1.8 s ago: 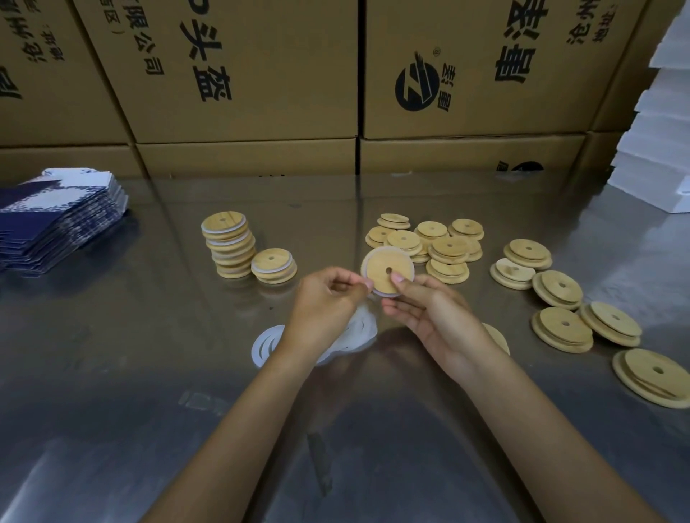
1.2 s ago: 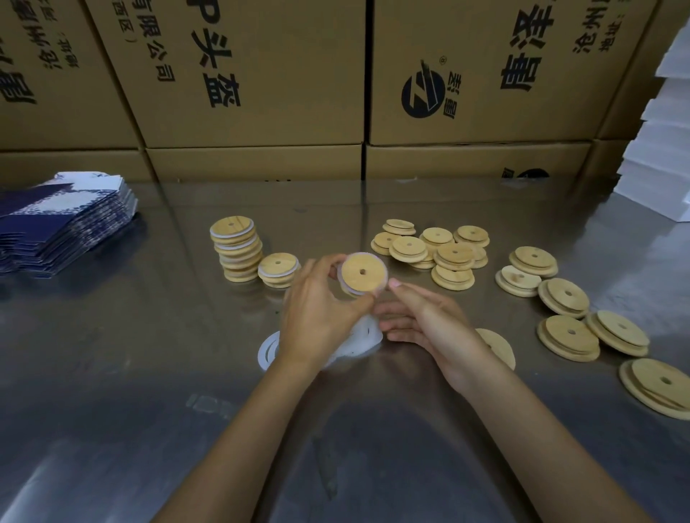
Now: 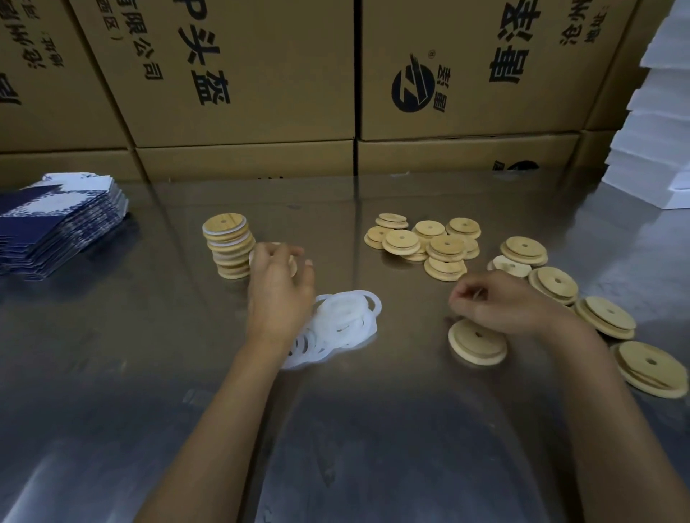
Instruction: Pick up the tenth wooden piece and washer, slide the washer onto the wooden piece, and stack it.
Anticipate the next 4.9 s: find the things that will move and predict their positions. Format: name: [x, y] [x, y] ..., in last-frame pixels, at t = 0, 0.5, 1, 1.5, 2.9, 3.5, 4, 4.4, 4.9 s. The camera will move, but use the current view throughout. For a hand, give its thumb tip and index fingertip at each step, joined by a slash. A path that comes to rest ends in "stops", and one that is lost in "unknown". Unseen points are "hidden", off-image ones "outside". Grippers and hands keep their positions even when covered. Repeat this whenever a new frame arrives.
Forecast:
round wooden lid: [478, 342] [425, 329] [417, 306] [415, 278] [393, 294] [393, 273] [404, 298] [413, 313] [415, 333]
white ring washer: hidden hidden hidden [383, 297] [388, 290] [390, 271] [397, 294] [403, 302] [403, 314]
left hand: [306, 261]/[303, 253] [342, 281]/[345, 276] [331, 294]/[339, 291] [362, 284]/[364, 281] [365, 285]/[376, 280] [376, 281]/[367, 281] [381, 290]/[385, 281] [393, 289]/[390, 292] [375, 303]/[388, 306]
right hand: [451, 305]/[448, 311] [416, 326]/[425, 313] [404, 298]/[403, 285] [420, 266]/[412, 265] [395, 283]/[379, 279] [395, 274]/[390, 262] [397, 294]/[386, 281] [394, 295]/[392, 286] [400, 309]/[393, 297]

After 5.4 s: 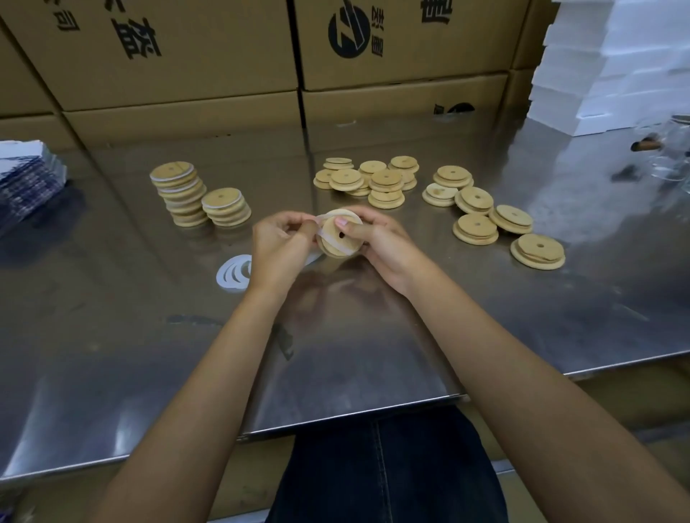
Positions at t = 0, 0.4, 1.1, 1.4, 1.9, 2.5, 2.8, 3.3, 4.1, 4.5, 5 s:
round wooden lid: [341, 233] [343, 232] [341, 234] [341, 230] [345, 228] [327, 233] [329, 233] [337, 229] [335, 219] [331, 208] [336, 199]
white ring washer: [339, 232] [341, 230] [338, 232] [340, 228] [344, 230] [324, 233] [328, 232] [336, 230] [335, 220] [331, 208] [335, 199]
left hand: [311, 224]/[320, 223] [317, 228]/[323, 229] [317, 224]/[318, 230] [319, 226]/[321, 224] [322, 218]/[327, 218] [296, 224]/[303, 222] [307, 219]/[309, 219] [312, 223]/[316, 226] [317, 215]/[315, 214] [305, 200]/[310, 202] [314, 203]/[318, 211]
right hand: [338, 228]/[333, 223] [338, 220]/[332, 218] [345, 209]/[334, 220] [334, 219]/[333, 217] [338, 229]/[354, 217] [324, 232]/[332, 217] [326, 231]/[334, 217] [332, 225]/[339, 212] [330, 218]/[347, 206] [332, 205]/[318, 199] [336, 196]/[328, 192]

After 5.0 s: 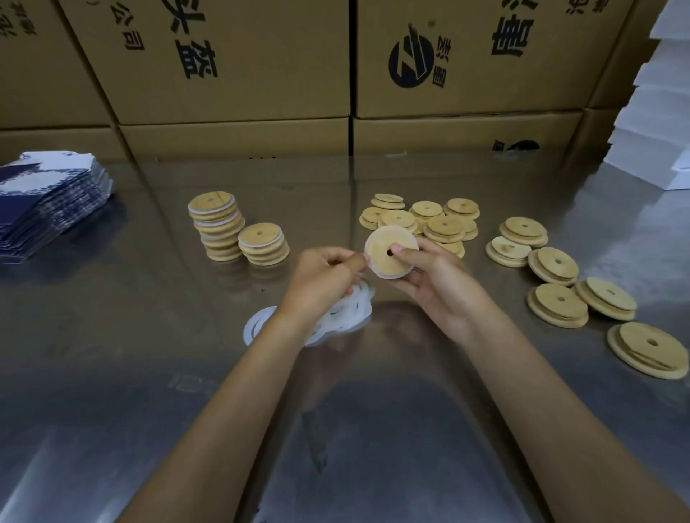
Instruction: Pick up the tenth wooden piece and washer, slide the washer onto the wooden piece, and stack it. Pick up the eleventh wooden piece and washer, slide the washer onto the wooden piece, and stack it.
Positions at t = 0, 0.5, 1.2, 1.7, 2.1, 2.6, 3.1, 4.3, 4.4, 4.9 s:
round wooden lid: [390, 252] [391, 261] [389, 259] [391, 260] [393, 259] [384, 261] [326, 228] [258, 227] stops
white ring washer: [389, 252] [387, 261] [388, 260] [390, 261] [391, 259] [384, 261] [326, 230] [258, 229] stops
round wooden lid: [447, 248] [447, 248] [447, 248] [447, 248] [447, 248] [447, 248] [447, 248] [436, 263] [433, 265] [407, 270]
left hand: [365, 256]/[369, 265] [358, 253]/[361, 260] [365, 256]/[370, 273] [372, 261]/[373, 270] [374, 259]/[376, 271] [359, 250]/[362, 243] [340, 248]/[318, 213] [347, 270]/[349, 259] [349, 271]/[351, 264] [338, 278]/[348, 279]
right hand: [391, 250]/[382, 242] [389, 256]/[384, 250] [387, 253]/[382, 247] [389, 253]/[386, 251] [393, 252]/[383, 250] [390, 253]/[377, 255] [390, 243]/[372, 251] [430, 263]/[434, 262] [425, 266]/[435, 261] [398, 276]/[407, 245]

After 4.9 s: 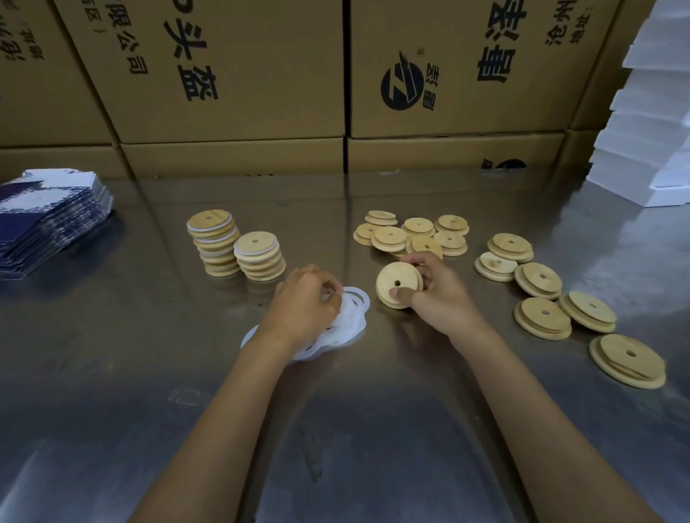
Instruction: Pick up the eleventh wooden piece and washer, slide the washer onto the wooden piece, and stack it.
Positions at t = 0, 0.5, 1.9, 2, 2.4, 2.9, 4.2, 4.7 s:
round wooden lid: [399, 285] [400, 275] [382, 283] [381, 282] [375, 267] [376, 287] [382, 281] [393, 284]
white ring washer: hidden [366, 302] [378, 279] [377, 278] [374, 265] [375, 288] [381, 281] [390, 286]
left hand: [333, 293]/[343, 293] [354, 281]/[357, 280] [353, 273]/[356, 268] [355, 273]/[356, 269] [356, 272]/[350, 269] [356, 271]/[358, 273] [357, 275]/[357, 279] [360, 287]/[369, 292]
right hand: [390, 291]/[399, 260] [404, 263]/[402, 266] [386, 268]/[372, 268] [388, 266]/[372, 266] [382, 259]/[372, 255] [373, 277]/[365, 269] [383, 269]/[371, 266] [386, 270]/[375, 270]

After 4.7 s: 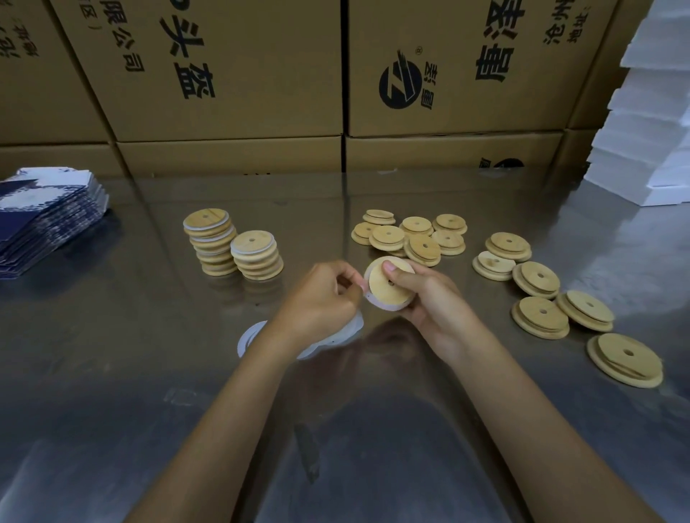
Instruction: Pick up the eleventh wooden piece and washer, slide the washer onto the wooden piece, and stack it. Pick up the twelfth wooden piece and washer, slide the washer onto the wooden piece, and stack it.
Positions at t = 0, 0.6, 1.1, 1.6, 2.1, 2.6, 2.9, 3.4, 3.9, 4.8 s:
round wooden lid: [390, 283] [386, 273] [392, 273] [377, 266] [374, 266] [357, 266] [290, 231] [254, 236] stops
white ring washer: [388, 285] [385, 274] [391, 275] [377, 267] [374, 266] [357, 268] [290, 233] [254, 238] stops
round wooden lid: [422, 249] [422, 249] [422, 249] [422, 249] [422, 249] [422, 249] [422, 249] [422, 249] [421, 248] [408, 276]
left hand: [357, 286]/[366, 291] [362, 276]/[365, 282] [368, 280]/[377, 285] [355, 266]/[360, 271] [365, 271]/[363, 287] [375, 283]/[349, 247] [308, 246]/[279, 215] [262, 248]/[246, 236] [285, 244]/[278, 234] [330, 292]/[345, 290]
right hand: [384, 269]/[373, 269] [387, 259]/[384, 259] [393, 259]/[394, 262] [375, 269]/[372, 271] [372, 271]/[376, 268] [371, 276]/[362, 279] [384, 266]/[371, 259] [399, 267]/[389, 263] [406, 279]/[422, 249] [411, 272]/[422, 270]

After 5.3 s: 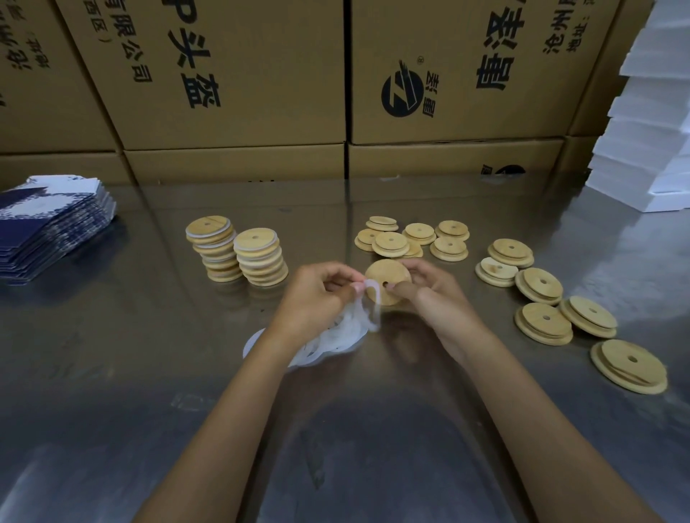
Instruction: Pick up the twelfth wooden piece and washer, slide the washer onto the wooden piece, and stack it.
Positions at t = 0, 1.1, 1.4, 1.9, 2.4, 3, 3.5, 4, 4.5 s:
round wooden lid: [388, 283] [374, 304] [380, 297] [385, 278] [371, 279] [391, 276] [384, 277] [386, 290] [388, 282]
white ring washer: [368, 305] [373, 301] [378, 294] [383, 276] [370, 275] [389, 274] [383, 277] [383, 291] [387, 283]
left hand: [359, 285]/[364, 283] [356, 278]/[370, 273] [356, 279]/[370, 274] [364, 280]/[361, 273] [347, 275]/[354, 276] [363, 275]/[368, 286] [363, 282]/[363, 291] [350, 286]/[359, 290] [366, 288]/[364, 298]
right hand: [389, 287]/[386, 268] [374, 284]/[363, 284] [386, 278]/[374, 278] [397, 267]/[388, 262] [378, 275]/[367, 273] [391, 271]/[378, 265] [381, 278]/[379, 268] [381, 285]/[367, 282] [384, 278]/[375, 270]

